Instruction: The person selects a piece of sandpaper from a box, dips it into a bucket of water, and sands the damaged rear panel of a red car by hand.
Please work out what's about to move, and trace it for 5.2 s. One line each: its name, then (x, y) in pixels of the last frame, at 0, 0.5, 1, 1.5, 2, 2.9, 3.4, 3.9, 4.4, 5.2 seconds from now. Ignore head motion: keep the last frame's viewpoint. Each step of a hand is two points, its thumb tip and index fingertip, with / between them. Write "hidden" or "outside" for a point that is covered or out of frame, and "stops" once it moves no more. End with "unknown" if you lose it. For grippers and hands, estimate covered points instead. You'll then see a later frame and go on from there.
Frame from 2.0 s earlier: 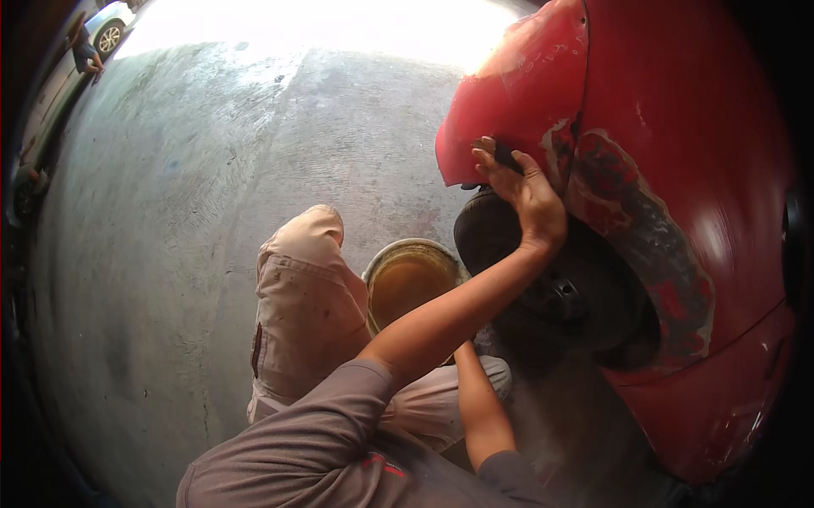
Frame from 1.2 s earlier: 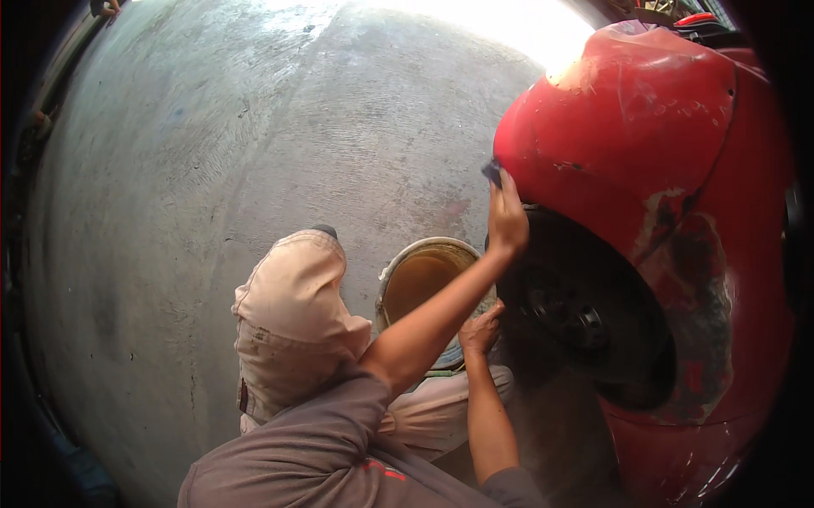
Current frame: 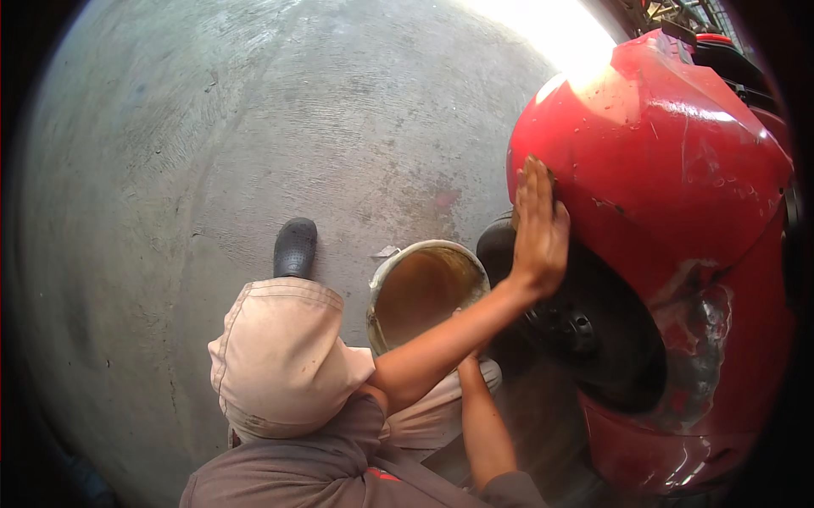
small dark sandpaper piece: (549, 185) (575, 195) (642, 220) (580, 194) (528, 172) (542, 200) (583, 226) (570, 226) (597, 261) (515, 177)
left hand: (557, 182)/(532, 143) (576, 184)/(554, 140) (638, 230)/(638, 165) (603, 201)/(593, 146) (572, 183)/(559, 139) (567, 215)/(551, 166) (591, 243)/(589, 196) (576, 239)/(561, 193) (596, 267)/(576, 219) (519, 157)/(521, 161)

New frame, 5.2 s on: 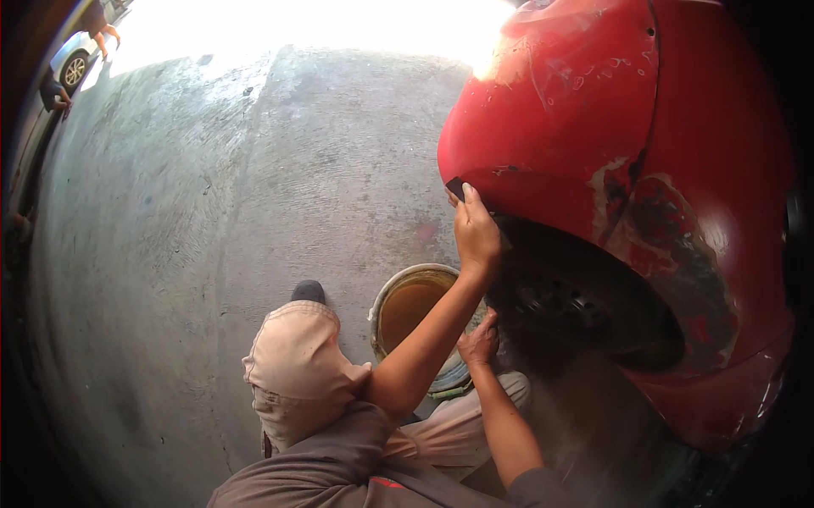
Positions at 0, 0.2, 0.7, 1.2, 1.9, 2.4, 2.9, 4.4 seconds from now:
small dark sandpaper piece: (457, 188) (431, 140) (449, 161) (493, 178) (504, 201) (511, 216) (497, 203) (424, 277)
left hand: (448, 170)/(460, 172) (440, 146)/(455, 150) (474, 160)/(452, 138) (528, 180)/(477, 138) (544, 233)/(546, 194) (542, 235)/(539, 194) (527, 210)/(512, 163) (430, 275)/(422, 277)
right hand: (460, 320)/(489, 303) (462, 320)/(489, 304) (460, 320)/(487, 306) (457, 318)/(485, 304) (455, 316)/(482, 301) (455, 316)/(482, 301) (456, 314)/(481, 301) (438, 298)/(444, 289)

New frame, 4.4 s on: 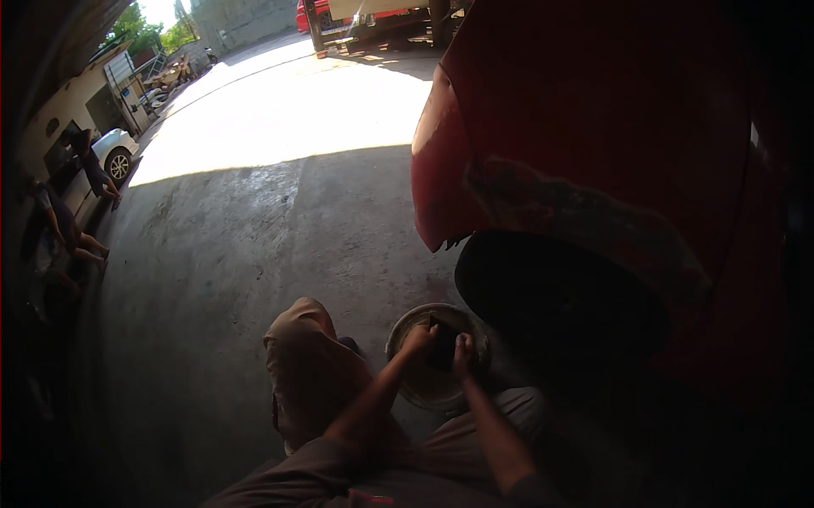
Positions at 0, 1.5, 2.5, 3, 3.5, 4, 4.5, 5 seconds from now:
flat olive-yellow sponge: hidden (424, 260) (417, 138) (428, 146) (426, 146) (430, 143) (441, 134) (441, 129)
left hand: (437, 318)/(434, 324) (414, 371)/(417, 371) (378, 339)/(385, 337) (391, 359)/(405, 354) (402, 362)/(416, 355) (406, 357)/(419, 350) stops
right hand: (450, 340)/(457, 334) (438, 286)/(434, 252) (427, 161)/(429, 123) (435, 173)/(442, 133) (435, 169)/(438, 127) (438, 164)/(436, 115) (445, 151)/(435, 103) (450, 141)/(438, 89)

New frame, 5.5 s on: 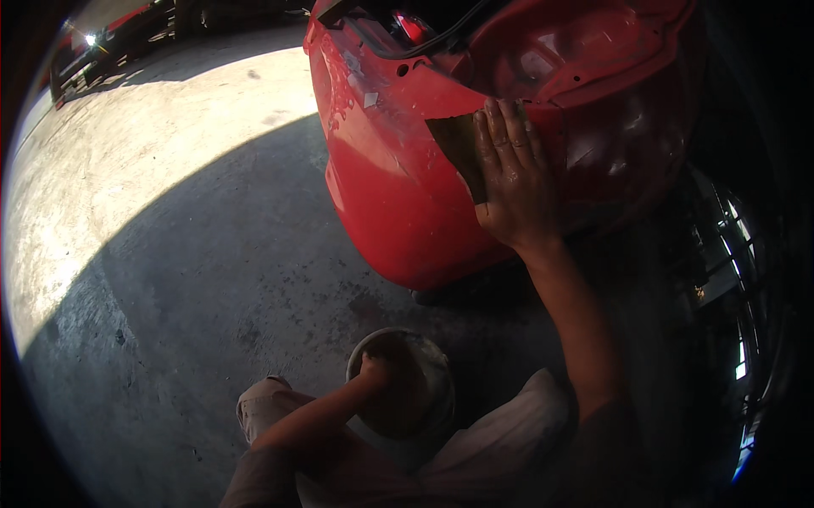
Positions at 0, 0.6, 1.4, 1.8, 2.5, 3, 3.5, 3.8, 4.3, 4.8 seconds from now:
small dark sandpaper piece: hidden hidden hidden hidden (374, 109) (367, 107) (362, 106) (365, 108) (360, 108) (345, 102)
flat olive-yellow sponge: (472, 149) (439, 127) (396, 113) (430, 191) (422, 190) (420, 192) stops
left hand: (388, 372)/(385, 362) (393, 374)/(392, 367) (395, 377)/(394, 367) (388, 287)/(378, 293) (362, 108)/(362, 108) (366, 103)/(358, 104) (365, 105)/(353, 102) (361, 107)/(356, 109) (366, 108)/(350, 107) (354, 94)/(345, 98)
right hand: (466, 171)/(477, 111) (455, 162)/(459, 108) (401, 136)/(418, 83) (444, 206)/(440, 155) (442, 204)/(435, 156) (437, 204)/(434, 156) (435, 204)/(432, 157) (436, 203)/(431, 158) (434, 204)/(431, 157) (424, 203)/(423, 155)

